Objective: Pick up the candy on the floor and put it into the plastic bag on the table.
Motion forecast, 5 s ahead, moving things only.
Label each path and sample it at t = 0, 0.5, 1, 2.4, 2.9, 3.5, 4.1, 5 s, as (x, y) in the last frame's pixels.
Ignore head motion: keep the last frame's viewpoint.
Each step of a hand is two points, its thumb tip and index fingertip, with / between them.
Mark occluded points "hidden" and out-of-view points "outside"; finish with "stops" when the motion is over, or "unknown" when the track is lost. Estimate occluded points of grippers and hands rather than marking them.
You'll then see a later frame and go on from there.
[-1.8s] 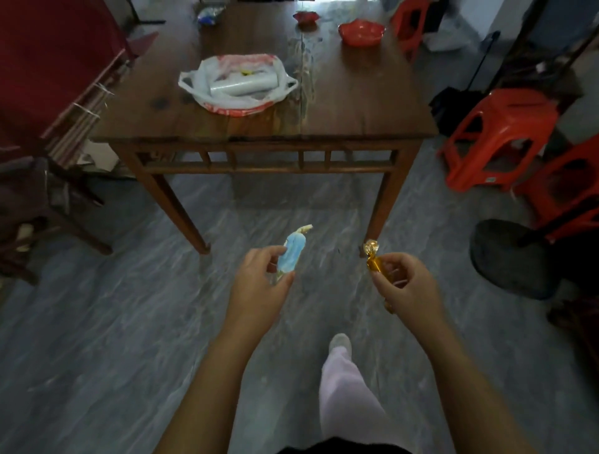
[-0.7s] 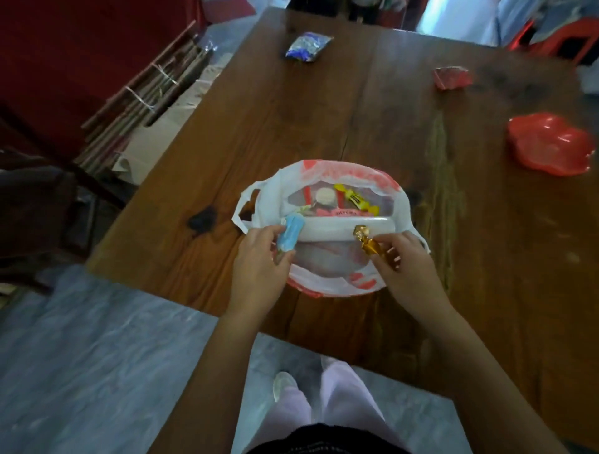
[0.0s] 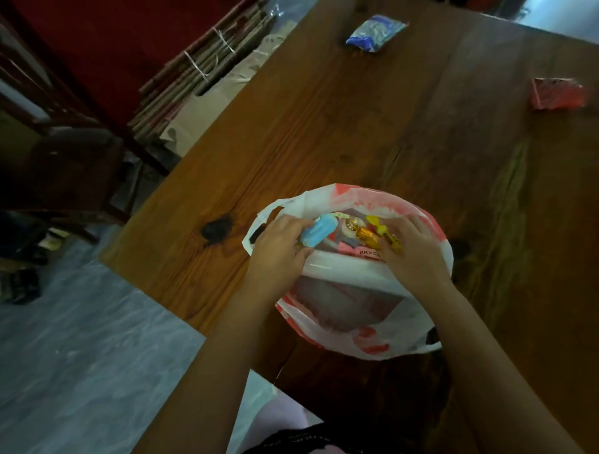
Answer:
left hand: (313, 242)/(313, 214) (311, 236)/(308, 218) (160, 405)/(157, 394) outside outside outside outside outside
right hand: (381, 235)/(384, 218) (378, 253)/(382, 235) (217, 351)/(219, 316) outside outside outside outside outside

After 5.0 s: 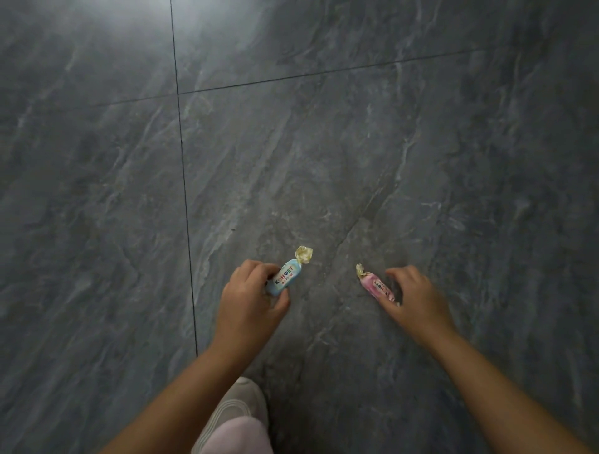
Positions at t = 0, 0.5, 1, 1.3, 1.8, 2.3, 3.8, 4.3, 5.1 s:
light blue wrapped candy with label: (285, 276) (267, 291) (231, 292) (55, 400) hidden hidden hidden hidden hidden
pink wrapped candy: (378, 287) (378, 294) (428, 348) outside hidden hidden hidden hidden hidden
left hand: (286, 286)/(282, 274) (271, 302)/(264, 289) (229, 314)/(225, 293) unknown
right hand: (375, 293)/(388, 281) (375, 305)/(381, 290) (417, 354)/(425, 335) outside unknown

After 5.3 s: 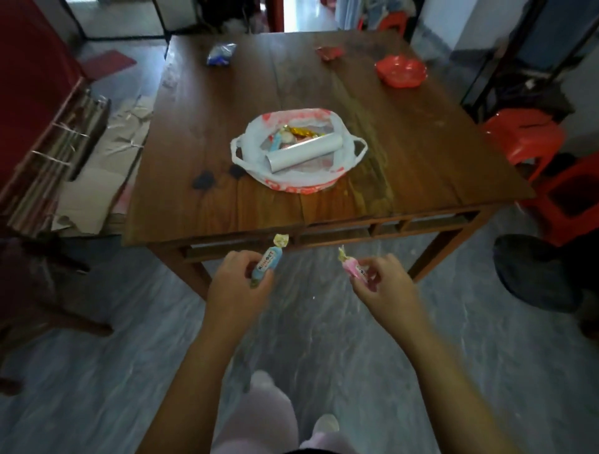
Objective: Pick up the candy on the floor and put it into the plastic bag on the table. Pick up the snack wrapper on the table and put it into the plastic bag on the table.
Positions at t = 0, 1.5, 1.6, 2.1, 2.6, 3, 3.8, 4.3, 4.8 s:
light blue wrapped candy with label: (267, 263) (270, 145) (277, 144) (286, 147) (286, 147) (286, 147) hidden hidden hidden
pink wrapped candy: (356, 270) (303, 144) (303, 143) (303, 144) (303, 144) (303, 144) hidden hidden hidden
left hand: (267, 267)/(264, 257) (270, 133)/(266, 126) (278, 131)/(273, 125) (280, 126)/(272, 116) (235, 165)/(232, 154) (231, 205)/(228, 205) outside outside outside
right hand: (351, 274)/(357, 267) (312, 126)/(310, 115) (318, 125)/(317, 114) (320, 132)/(321, 121) (312, 165)/(316, 151) (298, 203)/(298, 184) (18, 372)/(35, 351) outside/(1, 284) (5, 157)/(10, 145)

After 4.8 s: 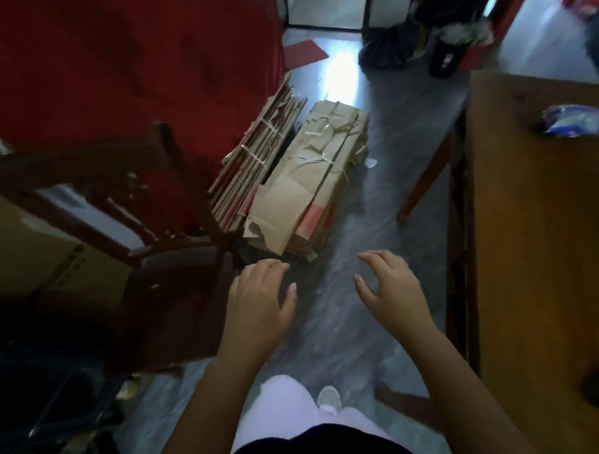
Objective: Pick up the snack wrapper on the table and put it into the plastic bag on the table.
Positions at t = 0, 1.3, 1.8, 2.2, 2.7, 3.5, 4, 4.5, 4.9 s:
blue and silver snack packet: (571, 121) (571, 121) (574, 121) (574, 94) (524, 27) outside outside outside outside
left hand: (292, 285)/(286, 271) (545, 88)/(552, 80) (565, 129)/(593, 105) (563, 97)/(595, 78) (519, 26)/(528, 17) outside outside outside outside
right hand: (357, 277)/(360, 257) (586, 106)/outside (589, 118)/outside (567, 104)/(595, 113) (538, 60)/(557, 65) (552, 20)/(573, 21) outside outside outside

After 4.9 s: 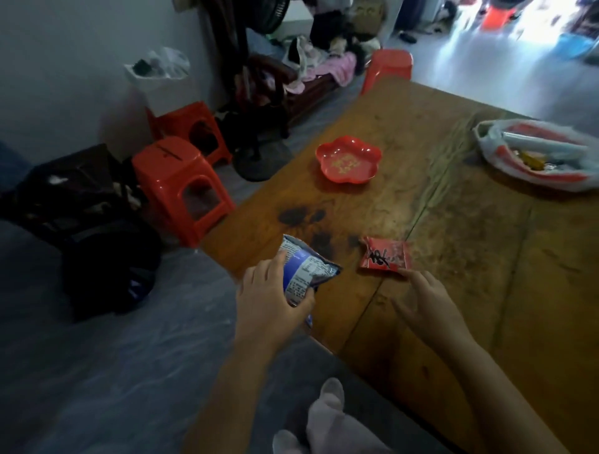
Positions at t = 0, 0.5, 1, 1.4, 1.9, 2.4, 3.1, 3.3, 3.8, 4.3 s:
blue and silver snack packet: (304, 271) (305, 239) (314, 233) (308, 234) (190, 219) (50, 201) (167, 78) (202, 68) (269, 25) (351, 13)
red snack packet: (386, 255) (377, 255) (377, 260) (378, 261) (291, 221) (153, 194) (232, 115) (251, 107) (296, 62) (372, 50)
left hand: (313, 284)/(282, 243) (312, 251)/(286, 218) (321, 244)/(295, 212) (315, 244)/(287, 214) (203, 231)/(174, 209) (61, 216)/(35, 194) (167, 83)/(165, 73) (199, 72)/(202, 68) (265, 26)/(271, 24) (347, 15)/(354, 10)
right hand: (389, 296)/(397, 266) (370, 264)/(376, 231) (373, 267)/(381, 234) (371, 268)/(380, 240) (277, 228)/(285, 198) (130, 197)/(142, 170) (216, 109)/(231, 95) (236, 100)/(251, 88) (284, 51)/(300, 42) (362, 40)/(379, 32)

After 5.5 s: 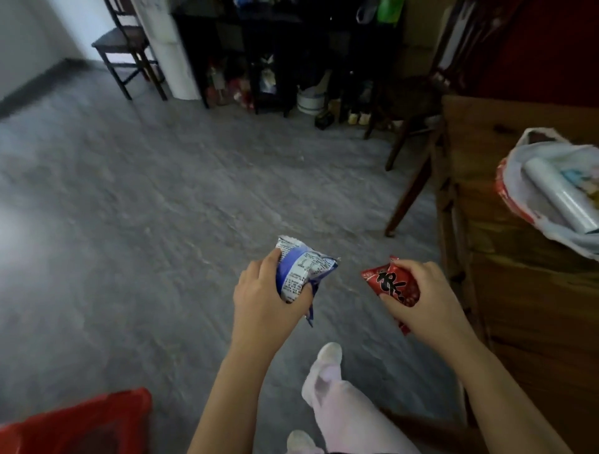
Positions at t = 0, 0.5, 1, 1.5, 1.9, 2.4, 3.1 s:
blue and silver snack packet: (301, 271) (352, 163) (433, 123) (497, 119) (569, 112) (598, 130) (565, 179)
red snack packet: (393, 286) (429, 187) (484, 152) (540, 150) outside outside outside
left hand: (306, 285)/(280, 246) (355, 172)/(342, 143) (430, 129)/(436, 104) (494, 123)/(512, 103) (561, 120)/(584, 91) (588, 138)/outside (563, 175)/(575, 183)
right hand: (378, 295)/(392, 256) (413, 196)/(438, 173) (467, 166)/(506, 155) (521, 166)/(559, 169) (597, 173)/outside outside (573, 200)/(595, 210)

